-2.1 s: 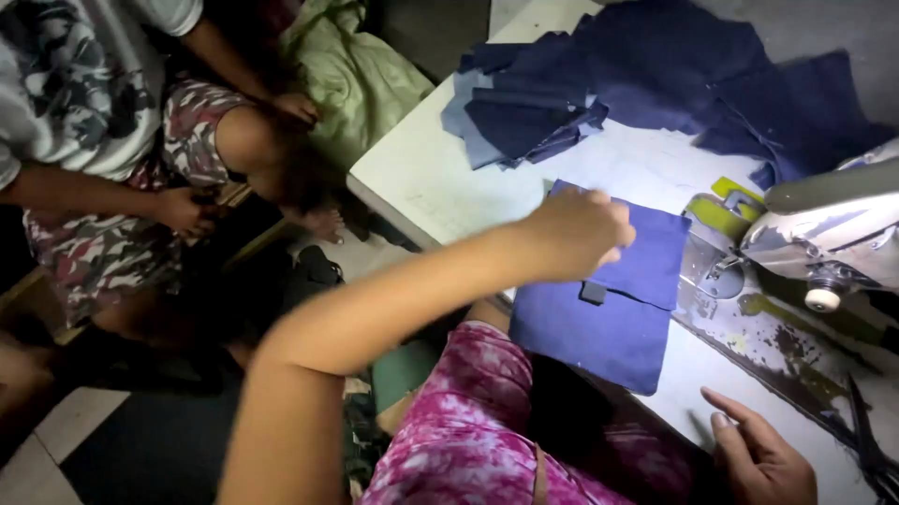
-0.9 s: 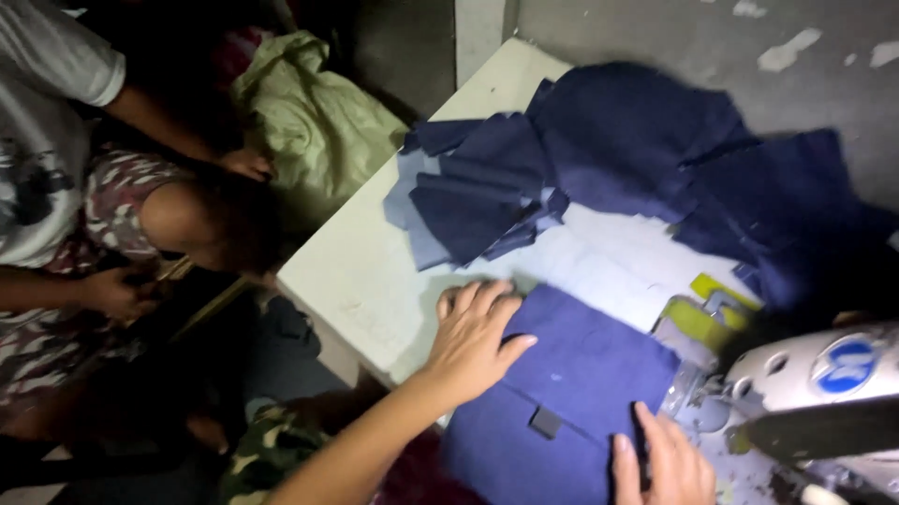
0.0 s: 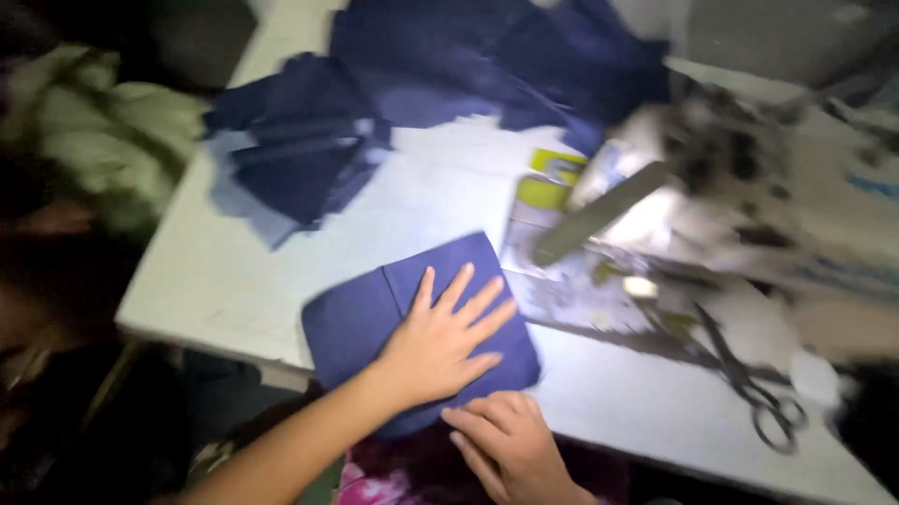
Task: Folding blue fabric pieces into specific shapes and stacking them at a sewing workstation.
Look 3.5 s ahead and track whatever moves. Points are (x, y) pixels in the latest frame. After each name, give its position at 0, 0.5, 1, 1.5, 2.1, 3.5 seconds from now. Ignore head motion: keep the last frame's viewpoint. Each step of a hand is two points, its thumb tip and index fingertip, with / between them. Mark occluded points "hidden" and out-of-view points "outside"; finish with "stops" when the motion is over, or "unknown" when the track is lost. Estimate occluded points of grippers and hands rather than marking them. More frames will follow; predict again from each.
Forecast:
navy fabric pocket with black tab: (419, 334) (439, 336) (435, 324) (425, 336) (425, 333) (436, 348)
white tailor's chalk: (813, 376) (835, 388) (802, 374) (533, 402) (513, 379) (511, 325)
left hand: (500, 360)/(514, 307) (542, 403)/(546, 345) (515, 381)/(536, 374) (498, 418)/(508, 419) (497, 422)/(503, 417) (500, 338)/(513, 300)
right hand: (457, 437)/(448, 414) (827, 400)/(852, 392) (784, 375)/(822, 371) (548, 398)/(548, 363) (528, 373)/(526, 342) (529, 326)/(529, 299)

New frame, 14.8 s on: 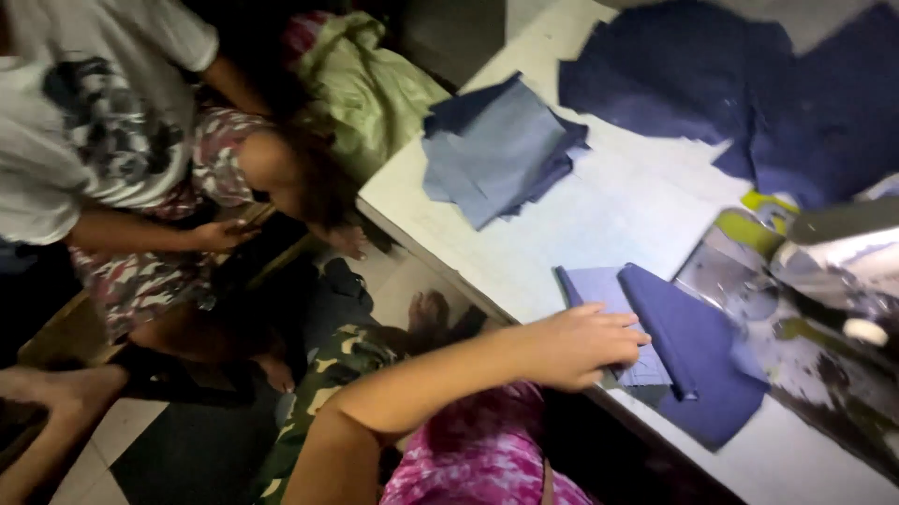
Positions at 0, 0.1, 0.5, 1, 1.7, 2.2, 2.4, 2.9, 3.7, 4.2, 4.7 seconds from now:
blue fabric piece with stitched velcro square: (653, 330) (653, 340) (645, 339) (650, 338) (689, 369) (689, 374) (687, 364) (680, 361) (692, 370) (692, 361) (672, 349)
left hand: (600, 377)/(622, 367) (615, 404)/(621, 382) (618, 389)/(578, 384) (589, 325)/(580, 269) (638, 325)/(658, 274) (631, 327)/(666, 270) (630, 326)/(661, 265) (643, 344)/(670, 272) (647, 359)/(650, 337) (631, 293)/(648, 291) (632, 317)/(643, 293)

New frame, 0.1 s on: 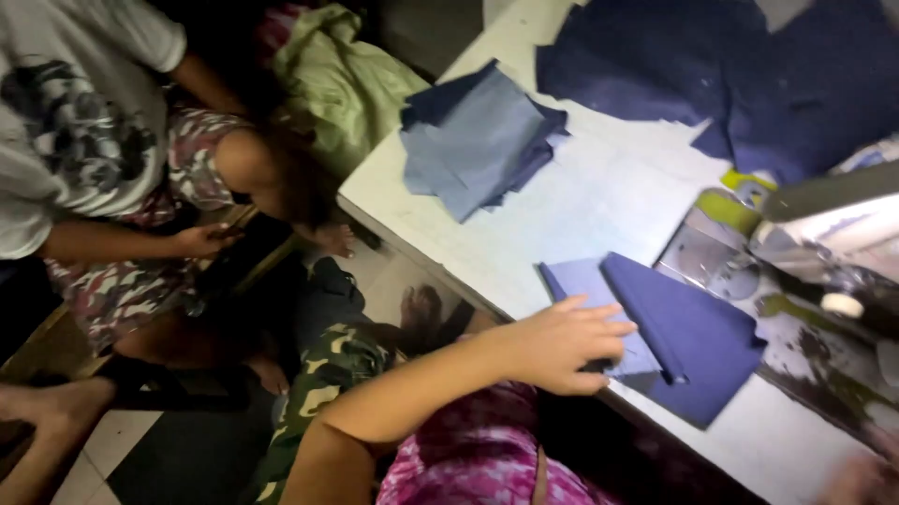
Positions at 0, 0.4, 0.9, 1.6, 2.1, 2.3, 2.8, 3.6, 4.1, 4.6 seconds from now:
blue fabric piece with stitched velcro square: (639, 320) (631, 320) (637, 319) (676, 347) (676, 352) (673, 342) (667, 339) (679, 348) (679, 339) (658, 328)
left hand: (604, 385)/(609, 363) (606, 370)/(567, 368) (576, 309)/(565, 253) (625, 306)/(641, 255) (618, 309)/(649, 250) (617, 308)/(644, 246) (630, 324)/(654, 252) (634, 339)/(636, 318) (616, 274)/(633, 272) (618, 299)/(628, 274)
right hand: (859, 453)/(862, 419) (664, 364)/(654, 333) (688, 371)/(650, 365) (742, 408)/(743, 407) (749, 373)/(786, 362) (703, 383)/(678, 368) (692, 374)/(699, 357) (737, 361)/(737, 336) (756, 365)/(744, 342) (712, 350)/(702, 316)

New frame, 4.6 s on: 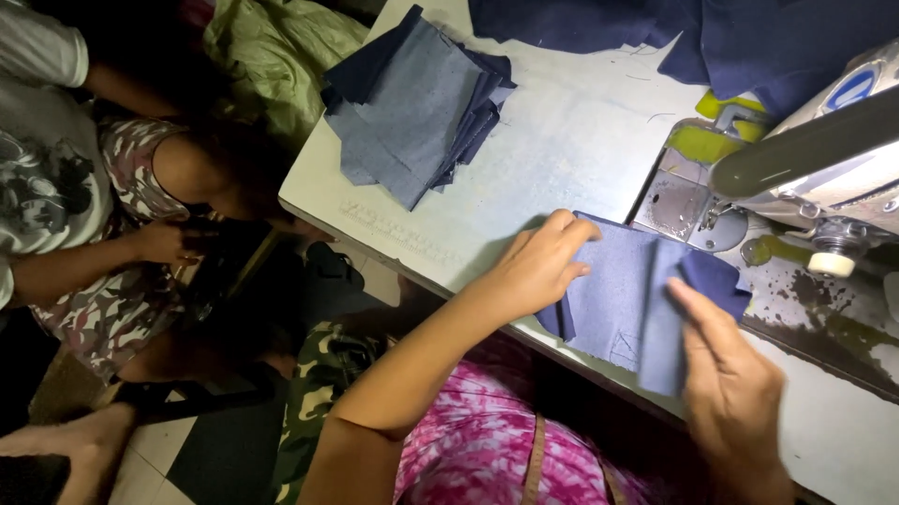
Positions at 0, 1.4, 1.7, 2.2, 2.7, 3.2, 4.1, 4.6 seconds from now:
blue fabric piece with stitched velcro square: (629, 302) (670, 335) (664, 337) (668, 329) (664, 324) (662, 314) (666, 315) (688, 362)
left hand: (586, 269)/(595, 239) (708, 282)/(713, 277) (660, 277)/(692, 271) (696, 261)/(714, 256) (700, 262)/(701, 257) (692, 242)/(693, 237) (704, 240)/(719, 237) (760, 310)/(755, 310)
right hand: (687, 326)/(675, 286) (712, 312)/(742, 282) (695, 352)/(716, 347) (720, 360)/(747, 337) (732, 354)/(763, 324) (727, 355)/(751, 340) (738, 361)/(768, 349) (762, 384)/(765, 354)

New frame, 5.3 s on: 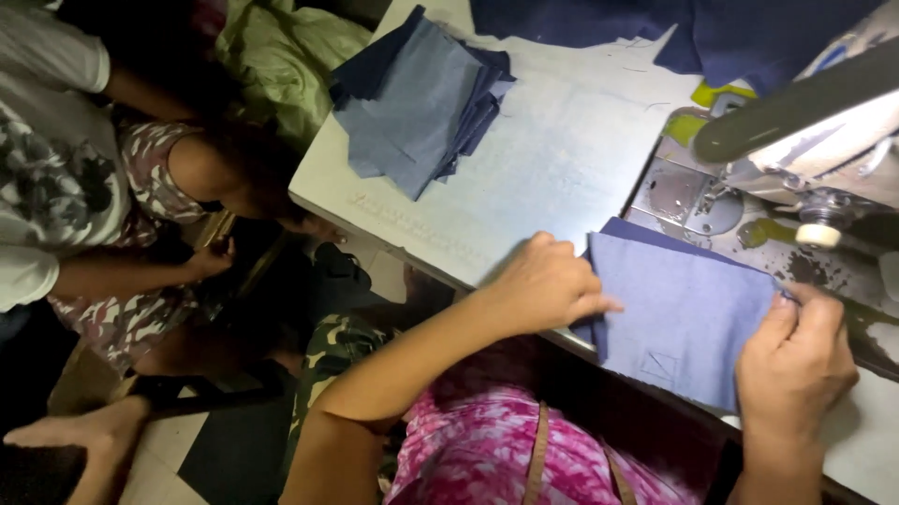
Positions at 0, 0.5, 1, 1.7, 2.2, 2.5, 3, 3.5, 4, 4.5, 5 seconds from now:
navy fabric pocket with black tab: (639, 241) (639, 241) (639, 241) (639, 241) (639, 241) (639, 241) (651, 303) (626, 282) (638, 262) stops
blue fabric piece with stitched velcro square: (678, 316) (693, 321) (681, 321) (704, 323) (721, 314) (711, 302) (694, 306) (702, 291) (701, 301) (698, 316) (699, 316)
left hand: (620, 311)/(566, 310) (649, 302)/(705, 247) (588, 306)/(585, 315) (676, 314)/(679, 328) (688, 336)/(681, 318) (667, 305)/(695, 304) (643, 409)/(667, 352) (598, 373)/(620, 353) (626, 337)/(630, 329) (645, 314)/(612, 311) (665, 312)/(625, 296)
right hand: (787, 307)/(797, 293) (769, 304)/(771, 290) (766, 302)/(770, 291) (767, 304)/(769, 290) (813, 313)/(801, 312) (692, 357)/(730, 396) (739, 339)/(761, 369) (669, 363)/(658, 326) (655, 373)/(654, 346) (766, 335)/(770, 296) (765, 328)/(783, 317)

